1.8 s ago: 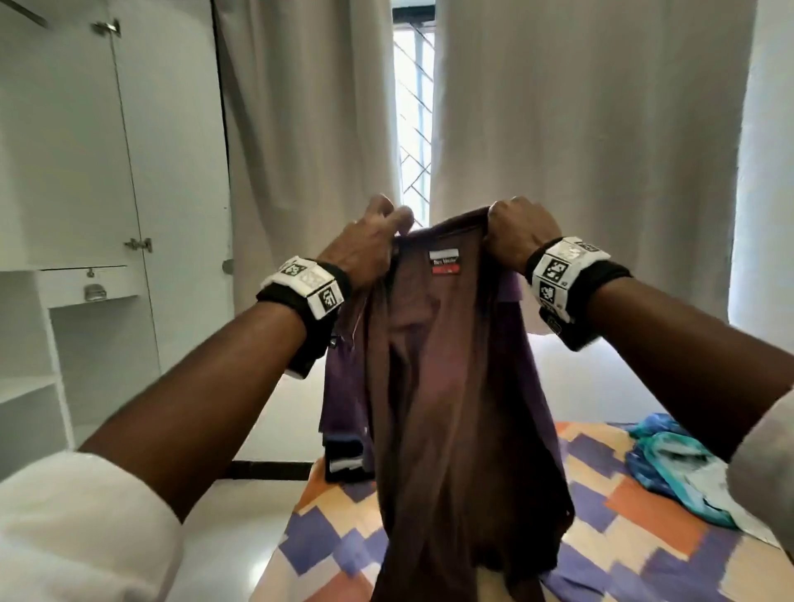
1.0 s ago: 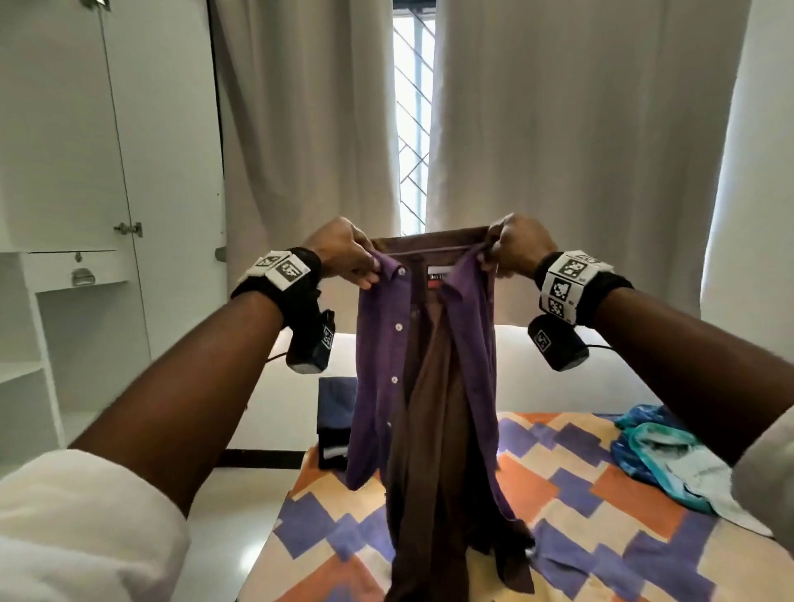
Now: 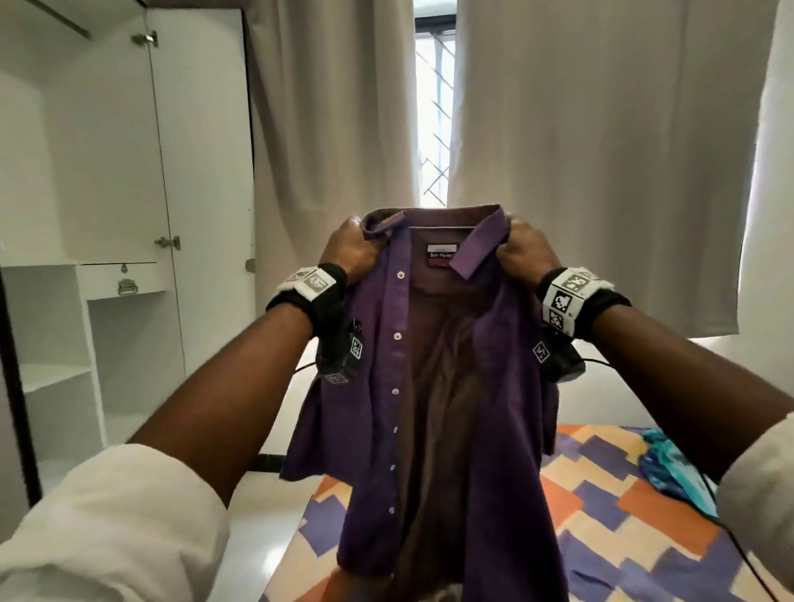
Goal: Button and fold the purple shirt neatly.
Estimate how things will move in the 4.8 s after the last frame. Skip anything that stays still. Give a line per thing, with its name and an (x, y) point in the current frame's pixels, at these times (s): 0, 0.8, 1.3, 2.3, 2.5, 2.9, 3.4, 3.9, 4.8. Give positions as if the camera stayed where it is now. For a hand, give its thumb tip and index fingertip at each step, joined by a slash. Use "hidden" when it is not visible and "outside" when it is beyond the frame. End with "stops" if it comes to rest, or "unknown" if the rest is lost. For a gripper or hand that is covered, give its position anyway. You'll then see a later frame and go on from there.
purple button-up shirt: (437, 397) (431, 437) (418, 422) (422, 576) (413, 570) (410, 595) (422, 601) (430, 600) outside
left hand: (393, 232)/(382, 233) (345, 312)/(339, 330) (315, 200)/(317, 209) (366, 470)/(362, 460) (346, 546)/(346, 547) outside outside outside outside
right hand: (504, 242)/(500, 230) (519, 339)/(518, 351) (537, 217)/(539, 224) (462, 487)/(469, 469) (438, 570)/(436, 570) outside outside outside outside

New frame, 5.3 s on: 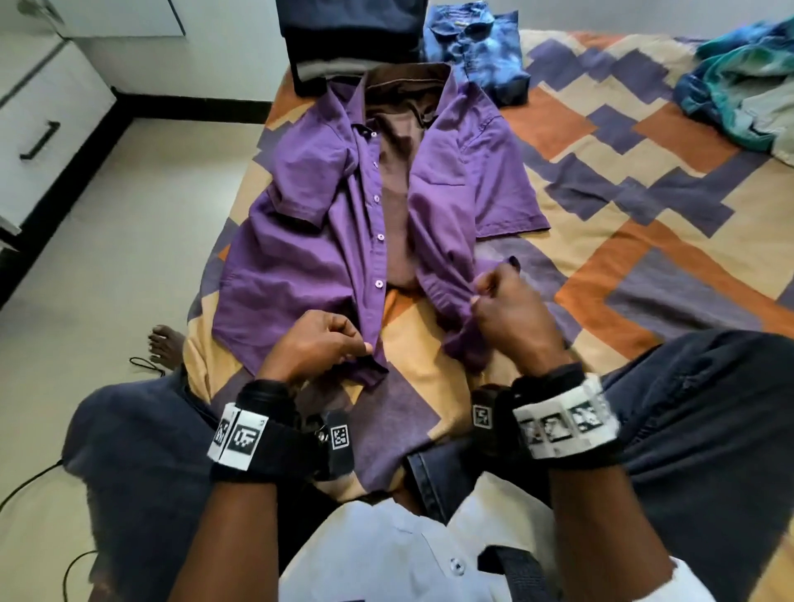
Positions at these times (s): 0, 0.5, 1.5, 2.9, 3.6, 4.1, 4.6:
purple button-up shirt: (387, 223) (411, 217) (395, 223) (382, 241) stops
left hand: (370, 347)/(359, 349) (408, 326)/(399, 331) (387, 336)/(381, 342) (372, 375)/(365, 379) (374, 371)/(369, 378) (363, 371)/(358, 379) (380, 341)/(376, 352)
right hand: (477, 297)/(472, 289) (575, 283)/(565, 279) (412, 371)/(402, 368) (437, 341)/(430, 339) (420, 380)/(419, 376) (393, 372)/(400, 361) (396, 350)/(405, 346)

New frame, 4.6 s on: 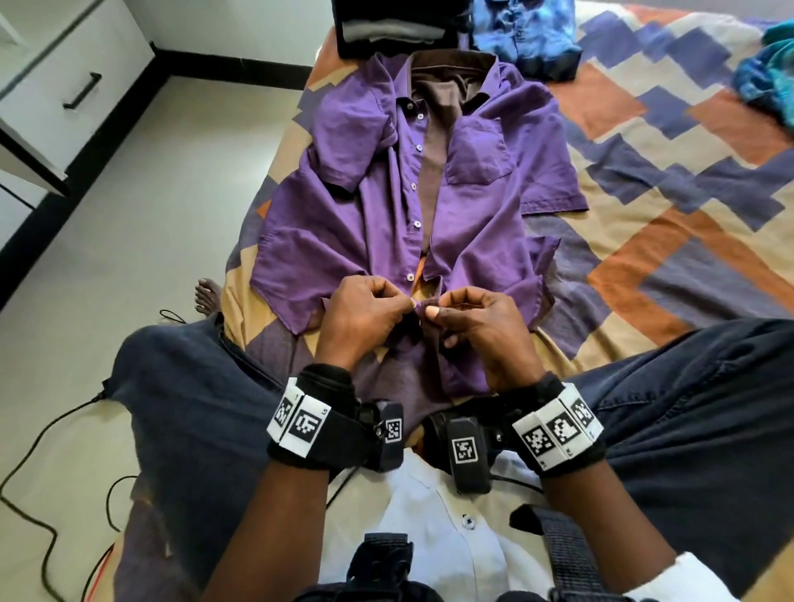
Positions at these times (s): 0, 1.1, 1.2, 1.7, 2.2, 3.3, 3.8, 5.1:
left hand: (413, 303)/(408, 313) (433, 305)/(431, 310) (431, 303)/(429, 308) (424, 304)/(431, 313) (411, 312)/(416, 328) (419, 286)/(413, 289) (412, 274)/(414, 277) (416, 257)/(421, 267)
right hand: (428, 313)/(438, 309) (436, 312)/(433, 307) (436, 311)/(432, 307) (434, 313)/(430, 316) (429, 321)/(426, 325) (431, 285)/(429, 290) (423, 281)/(423, 274) (416, 264)/(423, 270)

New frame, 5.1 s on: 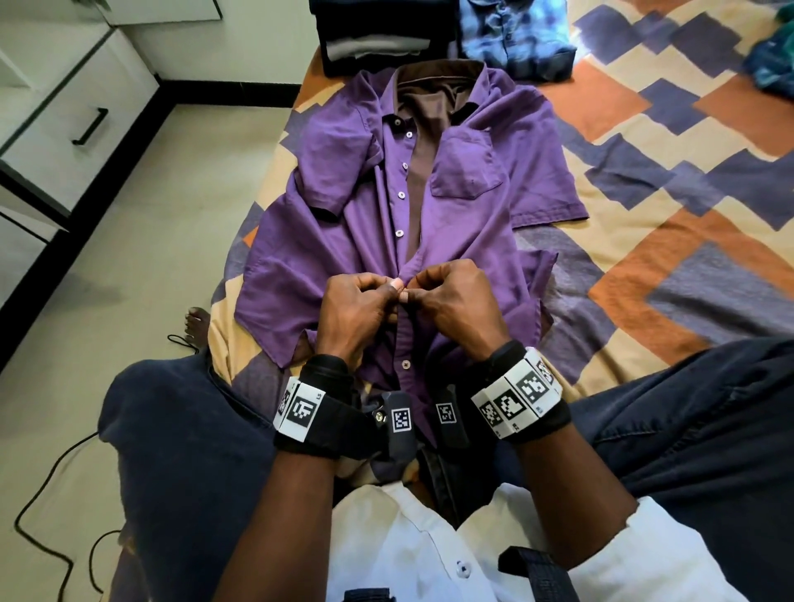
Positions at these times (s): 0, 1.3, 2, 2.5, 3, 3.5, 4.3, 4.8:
purple button-up shirt: (407, 223) (406, 227) (407, 237) (413, 239) (412, 238) (413, 234) (411, 231) (421, 240)
left hand: (399, 282)/(405, 293) (396, 285)/(402, 296) (406, 326)/(389, 348) (397, 280)/(402, 283) (412, 290)/(402, 293) (410, 285)/(399, 290) (411, 256)/(406, 263) (405, 271)/(407, 264)
right hand: (399, 289)/(408, 295) (403, 304)/(407, 307) (440, 305)/(439, 310) (426, 286)/(441, 272) (426, 265)/(434, 257) (444, 283)/(449, 275) (438, 261)/(447, 256) (431, 274)/(444, 269)

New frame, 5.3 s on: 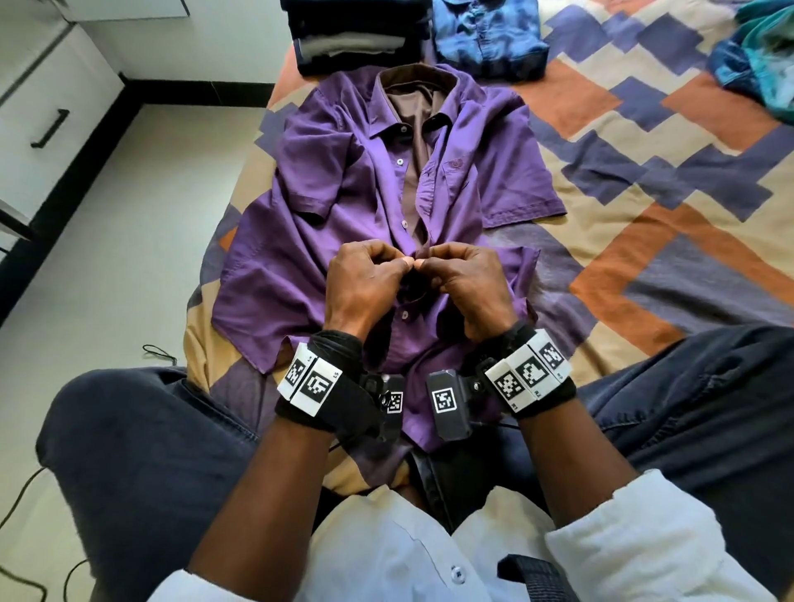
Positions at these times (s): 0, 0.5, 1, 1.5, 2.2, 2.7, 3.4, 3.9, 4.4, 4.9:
purple button-up shirt: (403, 236) (400, 237) (401, 238) (402, 240) (395, 244) (401, 243) (402, 242) (403, 239) (403, 241) (400, 255)
left hand: (413, 257)/(411, 264) (404, 257)/(404, 266) (400, 263)/(413, 264) (399, 261)/(404, 278) (377, 254)/(393, 256) (412, 269)/(400, 272) (414, 247)/(411, 254) (419, 236)/(418, 249) (406, 240)/(411, 254) (425, 312)/(410, 317)
right hand: (419, 267)/(420, 262) (416, 272)/(407, 267) (413, 261)/(411, 265) (412, 267)/(413, 269) (390, 268)/(418, 255) (424, 264)/(421, 262) (422, 258)/(417, 256) (413, 243)/(417, 252) (418, 248)/(419, 257) (433, 240)/(414, 241)

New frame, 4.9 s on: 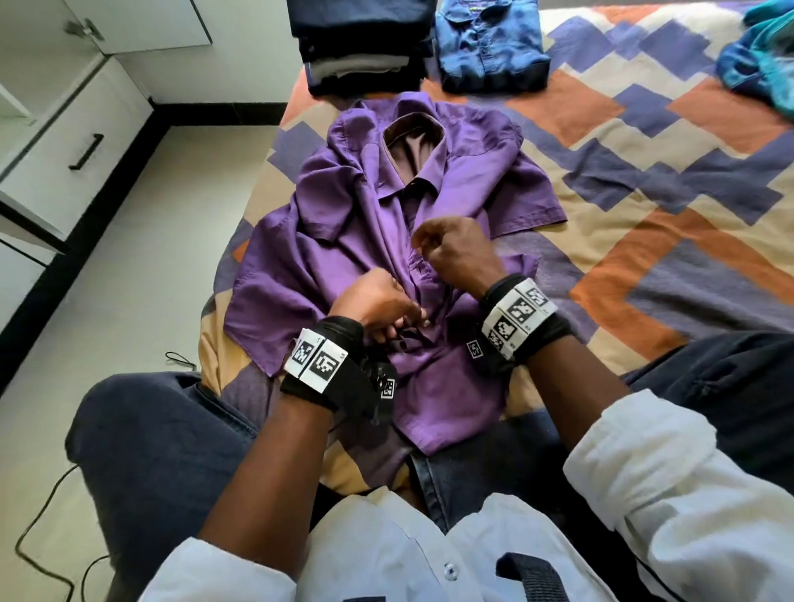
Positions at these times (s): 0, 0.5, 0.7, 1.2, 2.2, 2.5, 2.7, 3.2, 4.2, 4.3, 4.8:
left hand: (424, 318)/(409, 323) (411, 270)/(410, 278) (420, 278)/(409, 282) (409, 257)/(407, 267) (407, 251)/(417, 253) (408, 243)/(413, 257) (403, 246)/(409, 259) (392, 240)/(386, 253) (422, 246)/(413, 252) (429, 248)/(414, 252) (422, 244)/(422, 243)
right hand: (431, 248)/(413, 249) (430, 275)/(438, 267) (442, 267)/(440, 263) (431, 262)/(427, 255) (420, 253)/(418, 255) (408, 253)/(417, 256) (416, 255)/(419, 261) (426, 222)/(420, 223) (428, 250)/(433, 249) (433, 248)/(433, 246) (431, 249)/(434, 242)

